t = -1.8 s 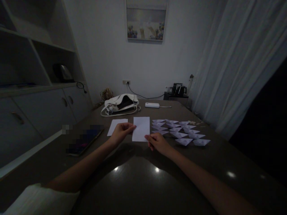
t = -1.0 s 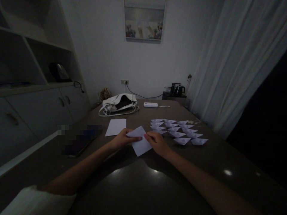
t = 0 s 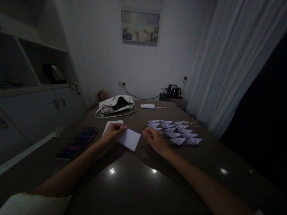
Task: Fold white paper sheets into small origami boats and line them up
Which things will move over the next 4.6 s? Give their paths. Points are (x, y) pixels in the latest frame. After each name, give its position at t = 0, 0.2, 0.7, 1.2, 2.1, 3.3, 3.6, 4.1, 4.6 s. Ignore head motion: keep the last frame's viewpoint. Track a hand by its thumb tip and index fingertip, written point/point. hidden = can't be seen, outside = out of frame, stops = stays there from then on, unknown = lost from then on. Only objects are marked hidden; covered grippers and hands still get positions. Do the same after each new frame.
white paper sheet: (128, 139) (132, 143) (131, 151) (136, 141) (131, 147) (137, 143) (137, 142) (137, 141) (134, 140)
left hand: (129, 128)/(126, 131) (132, 130)/(131, 134) (134, 141)/(133, 144) (123, 131)/(121, 135) (133, 134)/(131, 138) (139, 136)/(137, 141) (138, 135)/(137, 140) stops
right hand: (143, 132)/(144, 136) (140, 138)/(142, 143) (138, 143)/(143, 149) (145, 133)/(152, 140) (141, 147)/(134, 144) (140, 136)/(143, 135) stops

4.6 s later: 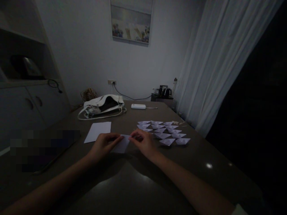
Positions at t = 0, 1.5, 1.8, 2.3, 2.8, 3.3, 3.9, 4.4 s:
white paper sheet: (121, 144) (123, 144) (124, 145) (124, 147) (122, 154) stops
left hand: (124, 138)/(124, 142) (124, 137)/(123, 140) (125, 138)/(122, 143) (125, 139)/(123, 143) (125, 145)/(123, 148) (125, 147)/(123, 149) stops
right hand: (129, 138)/(131, 138) (127, 139)/(127, 145) (127, 140)/(131, 149) (126, 145)/(129, 154) (131, 144)/(133, 146) (131, 148)/(131, 147) (123, 165)/(124, 163) (131, 148)/(132, 147)

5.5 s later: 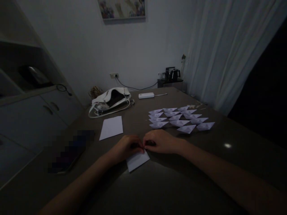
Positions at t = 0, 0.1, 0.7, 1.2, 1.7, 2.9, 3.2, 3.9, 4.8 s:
left hand: (143, 150)/(142, 150) (143, 150)/(143, 150) (143, 160)/(140, 147) (143, 159)/(139, 146) (143, 159)/(140, 147) (144, 159)/(140, 148) (144, 159)/(141, 148) (144, 158)/(141, 148) (141, 148)/(146, 145)
right hand: (147, 148)/(145, 148) (146, 149)/(146, 148) (144, 145)/(144, 145) (143, 148)/(144, 145) (148, 154)/(150, 152) (147, 154)/(150, 153) (148, 158)/(150, 156) (148, 158)/(150, 156) (147, 154)/(146, 153)

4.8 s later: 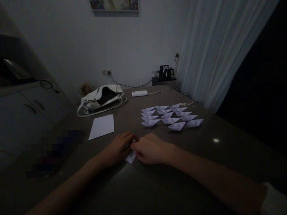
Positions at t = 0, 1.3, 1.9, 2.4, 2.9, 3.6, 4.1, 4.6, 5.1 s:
white paper sheet: (131, 155) (129, 148) (135, 143) (133, 148) (136, 150) (136, 151) (136, 152) (136, 152) (134, 153)
left hand: (133, 146)/(138, 143) (132, 135)/(133, 137) (129, 139)/(131, 133) (133, 145)/(132, 138) (129, 145)/(133, 142) (129, 153)/(135, 151) (130, 153)/(136, 151) (129, 151)/(137, 151) (129, 147)/(134, 146)
right hand: (138, 153)/(137, 152) (126, 155)/(134, 141) (141, 135)/(142, 132) (141, 140)/(134, 140) (139, 152)/(139, 142) (141, 149)/(139, 143) (142, 149)/(135, 143) (138, 145)/(136, 145) (134, 149)/(135, 144)

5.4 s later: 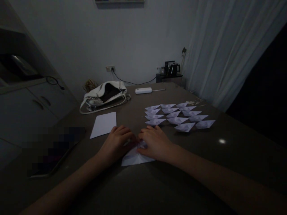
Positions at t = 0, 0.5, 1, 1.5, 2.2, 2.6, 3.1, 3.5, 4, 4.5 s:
left hand: (134, 142)/(134, 142) (129, 147)/(128, 149) (120, 155)/(122, 156) (132, 153)/(137, 148) (133, 156)/(141, 153) (133, 157)/(140, 154) (132, 156)/(138, 156) (131, 155)/(138, 157) (131, 158)/(137, 158) (131, 158)/(141, 155)
right hand: (138, 151)/(140, 144) (138, 151)/(139, 144) (138, 152)/(139, 144) (138, 147)/(147, 138) (144, 147)/(142, 147) (143, 159)/(140, 151) (143, 159)/(140, 151) (142, 160)/(140, 153) stops

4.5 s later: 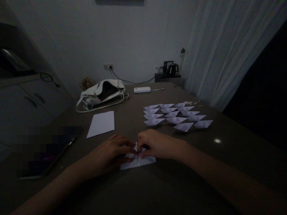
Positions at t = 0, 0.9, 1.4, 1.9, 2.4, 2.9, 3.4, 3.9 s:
right hand: (141, 158)/(138, 154) (140, 141)/(141, 143) (141, 145)/(143, 146) (141, 149)/(144, 145) (139, 144)/(141, 143) (148, 158)/(153, 148) (142, 149)/(146, 142) (148, 156)/(154, 147)

